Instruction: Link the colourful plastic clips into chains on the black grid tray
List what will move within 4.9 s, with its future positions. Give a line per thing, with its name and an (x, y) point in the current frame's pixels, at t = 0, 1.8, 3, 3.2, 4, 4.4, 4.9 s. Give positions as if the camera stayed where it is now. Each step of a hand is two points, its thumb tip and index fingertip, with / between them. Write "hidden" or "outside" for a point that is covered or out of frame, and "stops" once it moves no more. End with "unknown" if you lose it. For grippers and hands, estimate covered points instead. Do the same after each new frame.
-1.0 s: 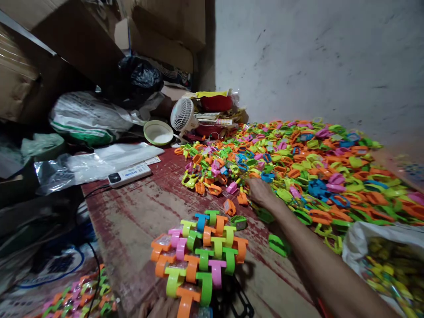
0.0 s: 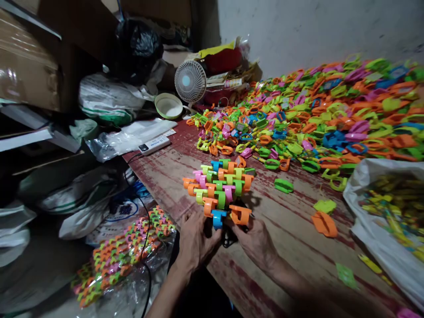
orange plastic clip: (240, 215) (232, 213) (231, 206) (230, 205) hidden hidden hidden
green plastic clip: (272, 164) (272, 164) (272, 164) (272, 164) (264, 179) (261, 213) (255, 205)
left hand: (216, 224)/(216, 221) (223, 210)/(232, 189) (225, 210)/(230, 190) (223, 208)/(227, 184) (236, 191)/(237, 171) (234, 193)/(239, 178) (231, 197)/(239, 182)
right hand: (229, 223)/(226, 216) (226, 223)/(214, 209) unknown

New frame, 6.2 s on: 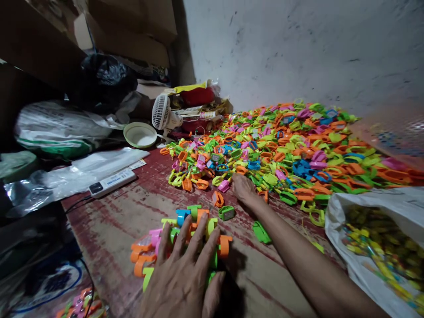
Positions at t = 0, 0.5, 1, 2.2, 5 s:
pink plastic clip: (224, 185) (228, 175) (244, 262) hidden hidden
left hand: (214, 268)/(219, 231) (216, 266)/(222, 230) (212, 263)/(219, 230) (218, 265)/(227, 231) (245, 242)/(227, 197)
right hand: (236, 181)/(230, 182) (237, 183)/(235, 180) (229, 274)/(226, 276) (242, 272)/(229, 263) (227, 267)/(222, 259)

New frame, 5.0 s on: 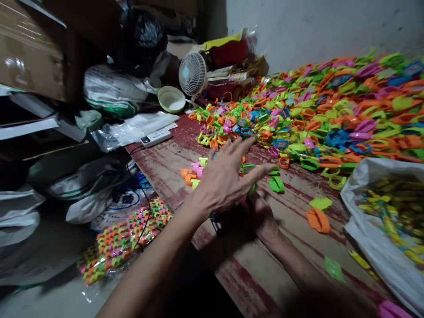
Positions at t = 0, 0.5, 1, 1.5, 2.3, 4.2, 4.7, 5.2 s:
green plastic clip: (252, 189) (248, 180) stops
yellow plastic clip: hidden hidden hidden (296, 188) (213, 211) (215, 207) stops
green plastic clip: hidden hidden hidden hidden hidden hidden (281, 182) (260, 211)
left hand: (263, 165)/(253, 139) (209, 221)/(211, 213) unknown
right hand: (243, 199)/(238, 196) (266, 178)/(256, 180) (247, 141)/(242, 143) (264, 200)/(269, 207) (219, 220)/(212, 214) (278, 155)/(273, 153) (304, 184)/(301, 186) (276, 226)/(270, 223)

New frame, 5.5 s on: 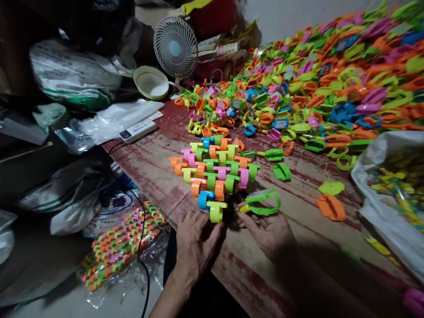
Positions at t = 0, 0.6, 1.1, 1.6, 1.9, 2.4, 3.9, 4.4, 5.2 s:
green plastic clip: (263, 202) (233, 205) (230, 197) (230, 197) (230, 197) (230, 197) (230, 197) (230, 197) hidden
green plastic clip: (274, 155) (274, 155) (274, 155) (287, 151) (280, 147) hidden hidden hidden hidden
left hand: (217, 221)/(218, 219) (209, 228)/(211, 231) (226, 194)/(238, 172) (221, 192)/(233, 170) (222, 191)/(233, 170) (225, 192)/(233, 173) (237, 190)/(240, 164) (237, 184)/(234, 163) (242, 187)/(237, 158)
right hand: (237, 213)/(235, 212) (233, 215)/(220, 213) (245, 215)/(230, 206) (262, 153)/(259, 153) (286, 164)/(282, 158) unknown

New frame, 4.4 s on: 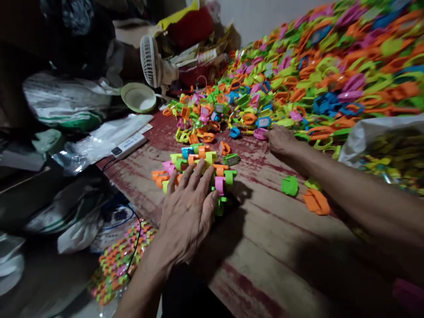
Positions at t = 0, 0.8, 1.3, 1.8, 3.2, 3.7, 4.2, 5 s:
orange plastic clip: hidden (257, 165) (257, 159) hidden hidden (232, 194) stops
pink plastic clip: (261, 134) (261, 134) (261, 134) (261, 134) (261, 134) (261, 134) (266, 161) (255, 185)
left hand: (214, 190)/(214, 169) (219, 193)/(214, 164) (225, 189)/(225, 162) (223, 189)/(225, 163) (237, 193)/(232, 163) (242, 196)/(230, 164) (236, 201)/(231, 166) (240, 192)/(241, 174)
right hand: (269, 140)/(264, 141) (274, 159)/(268, 156) (258, 173)/(256, 168) unknown

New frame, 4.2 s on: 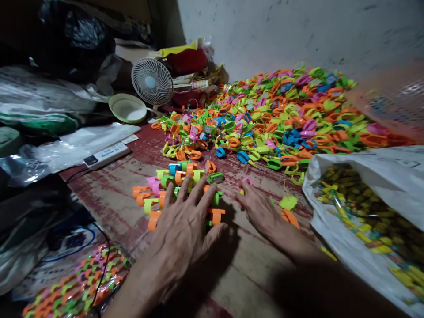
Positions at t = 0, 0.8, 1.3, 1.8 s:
pink plastic clip: (246, 182) (237, 205) hidden hidden
left hand: (219, 221)/(216, 185) (223, 212)/(225, 194) (221, 211)/(226, 193) (224, 207)/(227, 188)
right hand: (243, 201)/(231, 194) (241, 219)/(239, 215) unknown

